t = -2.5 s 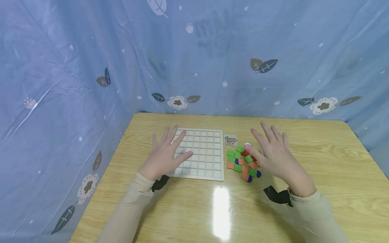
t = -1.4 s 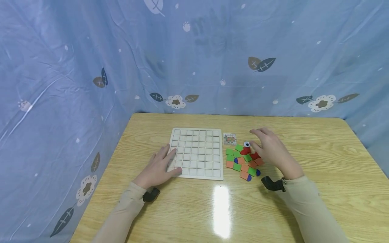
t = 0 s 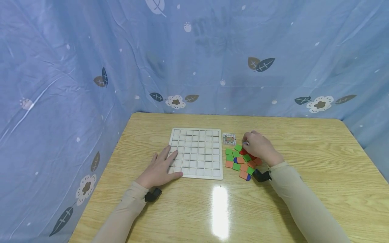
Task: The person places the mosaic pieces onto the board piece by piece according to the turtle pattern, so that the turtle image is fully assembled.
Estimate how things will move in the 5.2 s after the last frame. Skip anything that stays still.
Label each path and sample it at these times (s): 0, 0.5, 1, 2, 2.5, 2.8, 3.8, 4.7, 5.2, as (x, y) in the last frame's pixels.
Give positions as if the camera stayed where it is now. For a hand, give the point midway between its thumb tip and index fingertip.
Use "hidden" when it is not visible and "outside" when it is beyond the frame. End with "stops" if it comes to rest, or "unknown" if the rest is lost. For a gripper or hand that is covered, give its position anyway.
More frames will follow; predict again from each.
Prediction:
white eye mosaic tile: (246, 143) (245, 143) (241, 140) (194, 135) (178, 138) stops
right hand: (245, 144) (245, 145) (240, 141) (192, 135) (176, 140) (176, 138) (174, 136) (199, 146) (237, 140)

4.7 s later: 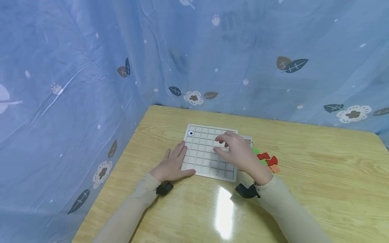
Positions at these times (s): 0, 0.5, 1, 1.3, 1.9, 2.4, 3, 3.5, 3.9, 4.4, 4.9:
green square mosaic tile: (264, 162) (264, 162) (264, 162) (264, 162) (263, 162) (264, 162) (264, 164) (263, 161) (254, 154) (218, 146) (192, 139)
right hand: (216, 146) (256, 144) (272, 147) (267, 154) (263, 163) (262, 164) (262, 167) (262, 165) (254, 156) (218, 148) (193, 140)

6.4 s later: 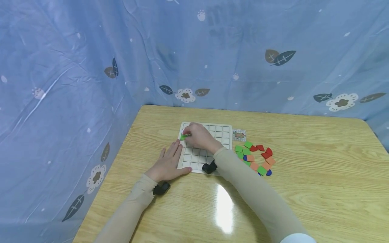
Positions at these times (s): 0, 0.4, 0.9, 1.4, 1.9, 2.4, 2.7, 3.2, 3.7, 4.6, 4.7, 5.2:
red quarter-circle mosaic tile: (269, 151) (269, 151) (269, 151) (269, 151) (269, 149) (270, 146) (270, 145) (272, 143) (271, 144) (241, 136) (230, 134) (201, 130)
right hand: (185, 137) (197, 136) (240, 141) (268, 146) (270, 150) (271, 147) (270, 146) (271, 146) (270, 145) (239, 138) (229, 136) (200, 133)

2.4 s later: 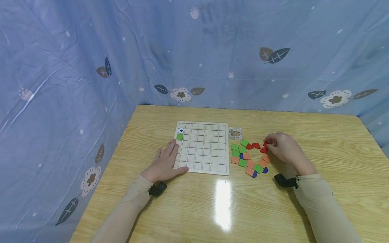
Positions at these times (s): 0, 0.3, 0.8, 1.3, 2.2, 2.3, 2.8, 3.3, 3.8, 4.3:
red quarter-circle mosaic tile: (266, 144) (266, 143) (268, 141) (267, 142) (237, 135) (226, 133) (196, 130) (186, 131) stops
right hand: (267, 145) (266, 144) (267, 144) (265, 143) (235, 136) (225, 135) (196, 132) (187, 134) stops

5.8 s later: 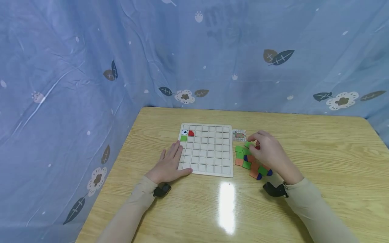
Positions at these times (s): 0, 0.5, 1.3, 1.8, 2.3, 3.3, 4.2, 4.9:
green square mosaic tile: (246, 152) (247, 152) (249, 152) (251, 150) (249, 149) (217, 138) (195, 134) (190, 138)
right hand: (251, 145) (249, 154) (246, 154) (250, 152) (249, 151) (215, 140) (194, 136) (190, 140)

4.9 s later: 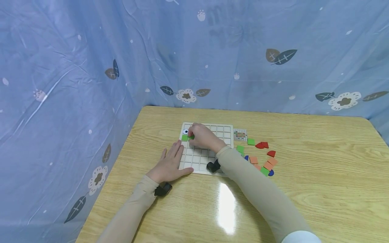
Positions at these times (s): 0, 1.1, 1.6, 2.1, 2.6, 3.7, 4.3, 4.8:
right hand: (191, 140) (191, 139) (193, 141) (204, 140) (224, 135) (250, 139) stops

